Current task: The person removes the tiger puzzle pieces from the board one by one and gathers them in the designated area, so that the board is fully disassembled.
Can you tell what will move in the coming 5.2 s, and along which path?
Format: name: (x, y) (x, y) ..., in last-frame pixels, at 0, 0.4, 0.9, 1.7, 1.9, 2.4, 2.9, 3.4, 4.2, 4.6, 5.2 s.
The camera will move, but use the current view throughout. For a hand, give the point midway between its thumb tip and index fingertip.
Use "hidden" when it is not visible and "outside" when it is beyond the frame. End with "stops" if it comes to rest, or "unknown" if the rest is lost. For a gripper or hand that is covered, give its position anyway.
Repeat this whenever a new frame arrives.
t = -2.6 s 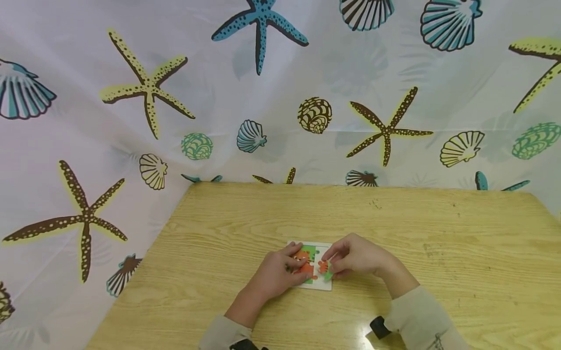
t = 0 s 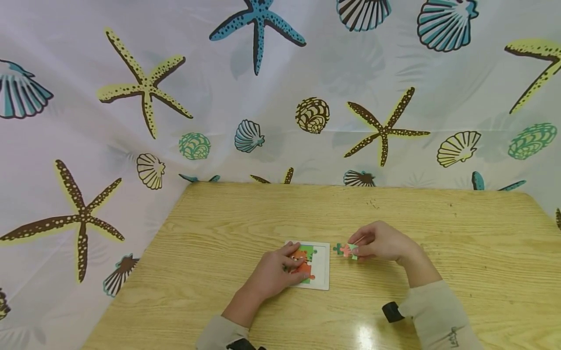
orange and green corner puzzle piece: (350, 251) (353, 248) (359, 247) (367, 245) (369, 245) (376, 247) (381, 248) stops
right hand: (330, 242) (334, 239) (338, 237) (345, 235) (348, 235) (354, 235) (357, 237) stops

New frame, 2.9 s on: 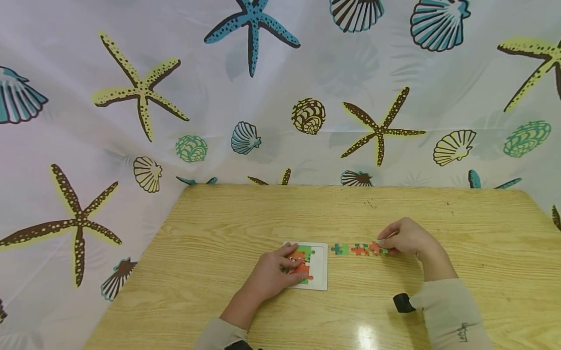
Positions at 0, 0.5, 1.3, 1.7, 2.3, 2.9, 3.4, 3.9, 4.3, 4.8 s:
right hand: (355, 237) (357, 239) (358, 238) (359, 238) (359, 238) (354, 236) (348, 234) (341, 231) (338, 231) (334, 231)

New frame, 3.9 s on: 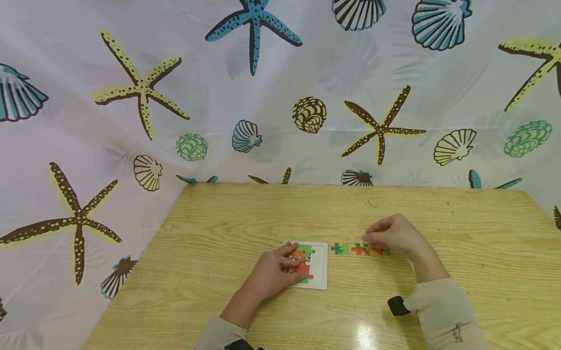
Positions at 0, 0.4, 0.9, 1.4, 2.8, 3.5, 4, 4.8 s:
right hand: (341, 230) (339, 231) (335, 230) (331, 230) (316, 239) (303, 240) (298, 242) (294, 240)

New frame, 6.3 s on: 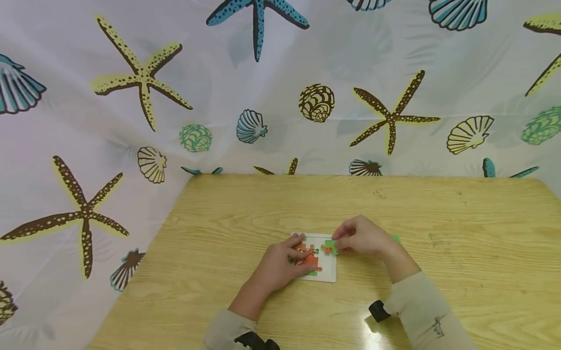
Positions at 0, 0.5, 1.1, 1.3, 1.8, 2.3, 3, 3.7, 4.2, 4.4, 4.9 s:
green puzzle piece with tiger ear: (330, 247) (333, 248) (343, 250) (345, 251) (349, 254) (350, 255) stops
right hand: (313, 236) (317, 237) (326, 240) (327, 241) (331, 244) (331, 245) (336, 246) (333, 243) (324, 237) (321, 235) (310, 235)

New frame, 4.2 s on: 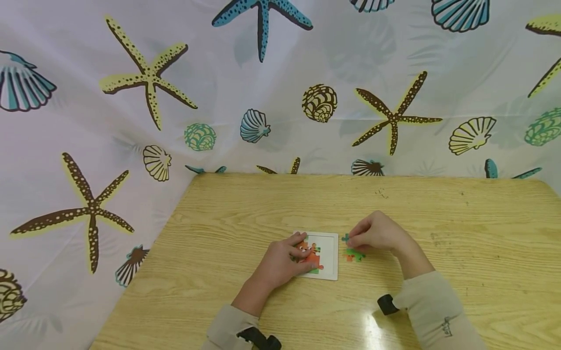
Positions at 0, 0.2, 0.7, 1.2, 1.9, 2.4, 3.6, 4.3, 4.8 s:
orange puzzle piece with tiger face: (315, 255) (315, 255) (315, 255) (315, 255) (315, 255) (313, 253) (323, 246) (332, 243) (340, 242)
right hand: (326, 236) (323, 235) (312, 234) (304, 237) (302, 239) (299, 237) (306, 230) (316, 229) (324, 229)

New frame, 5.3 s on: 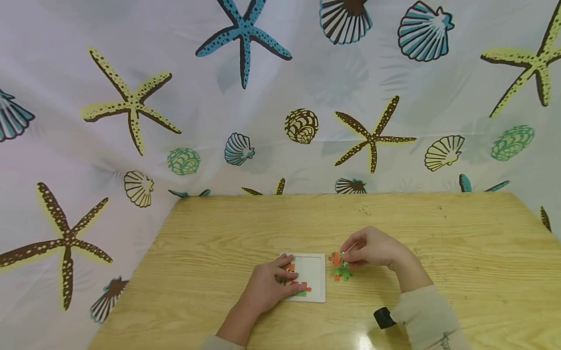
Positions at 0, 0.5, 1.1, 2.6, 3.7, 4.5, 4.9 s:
orange puzzle piece with tiger face: (338, 259) (344, 261) (355, 264) (363, 271) stops
right hand: (321, 248) (327, 249) (336, 254) (346, 260) (335, 249) (322, 245) (318, 249)

